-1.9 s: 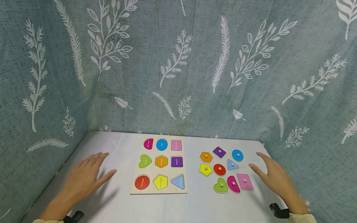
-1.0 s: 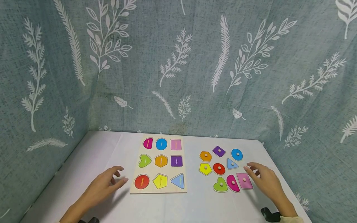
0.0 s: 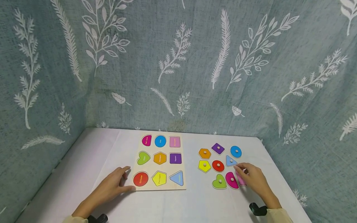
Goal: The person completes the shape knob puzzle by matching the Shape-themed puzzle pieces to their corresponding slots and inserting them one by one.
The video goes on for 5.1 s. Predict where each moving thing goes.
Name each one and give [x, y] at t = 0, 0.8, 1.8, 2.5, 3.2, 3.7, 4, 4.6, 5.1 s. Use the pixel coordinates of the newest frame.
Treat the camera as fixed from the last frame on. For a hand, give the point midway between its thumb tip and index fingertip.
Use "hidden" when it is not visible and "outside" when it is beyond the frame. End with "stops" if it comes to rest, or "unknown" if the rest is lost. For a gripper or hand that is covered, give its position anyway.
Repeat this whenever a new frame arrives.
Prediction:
magenta semicircle puzzle piece: [231, 180] [231, 180] [232, 180] [233, 178] [224, 172] [218, 169] [214, 167] [202, 162] [191, 161]
right hand: [230, 167] [227, 173] [226, 180] [228, 177] [219, 172] [213, 168] [209, 167] [197, 163] [186, 161]

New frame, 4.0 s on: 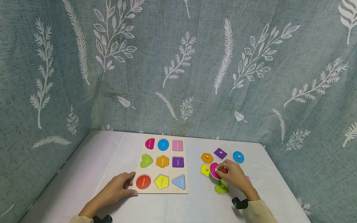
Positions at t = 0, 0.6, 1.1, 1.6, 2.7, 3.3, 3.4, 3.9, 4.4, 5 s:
magenta semicircle puzzle piece: [216, 171] [204, 166] [193, 165] [182, 161] [165, 156] [159, 153] [159, 153] [157, 151] [156, 148] [151, 145]
right hand: [211, 170] [199, 167] [189, 165] [177, 162] [161, 157] [155, 154] [155, 153] [153, 152] [152, 149] [147, 146]

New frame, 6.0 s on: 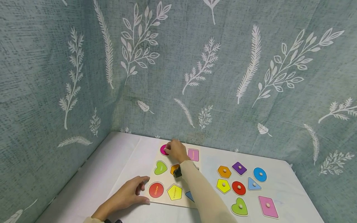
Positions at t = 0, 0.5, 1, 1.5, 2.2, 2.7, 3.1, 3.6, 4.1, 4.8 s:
right hand: [162, 150] [161, 150] [161, 150] [161, 150] [162, 150] [179, 151] [195, 153] [213, 165] [230, 174] [249, 175]

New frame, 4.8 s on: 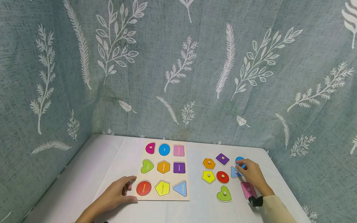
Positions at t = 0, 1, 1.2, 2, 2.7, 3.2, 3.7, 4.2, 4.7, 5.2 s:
blue oval puzzle piece: [240, 162] [240, 163] [241, 163] [241, 163] [236, 160] [229, 160] [220, 158] [214, 157] [209, 157] [202, 158]
right hand: [231, 165] [234, 162] [236, 162] [237, 163] [232, 160] [225, 160] [216, 158] [210, 157] [205, 157] [198, 157]

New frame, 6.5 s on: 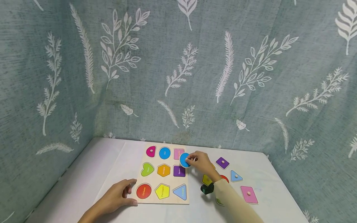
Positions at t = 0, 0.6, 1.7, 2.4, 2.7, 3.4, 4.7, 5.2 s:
blue oval puzzle piece: [186, 160] [177, 159] [166, 157] [164, 154] stops
right hand: [182, 160] [173, 158] [162, 157] [160, 155] [159, 154] [160, 153] [179, 154] [199, 164]

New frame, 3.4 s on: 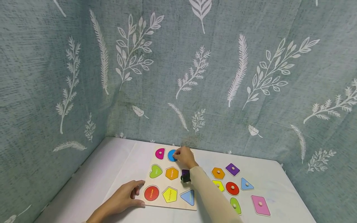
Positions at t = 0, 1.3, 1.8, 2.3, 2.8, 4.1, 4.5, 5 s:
right hand: [169, 155] [188, 158] [208, 169] [227, 183] [248, 200] [254, 202] stops

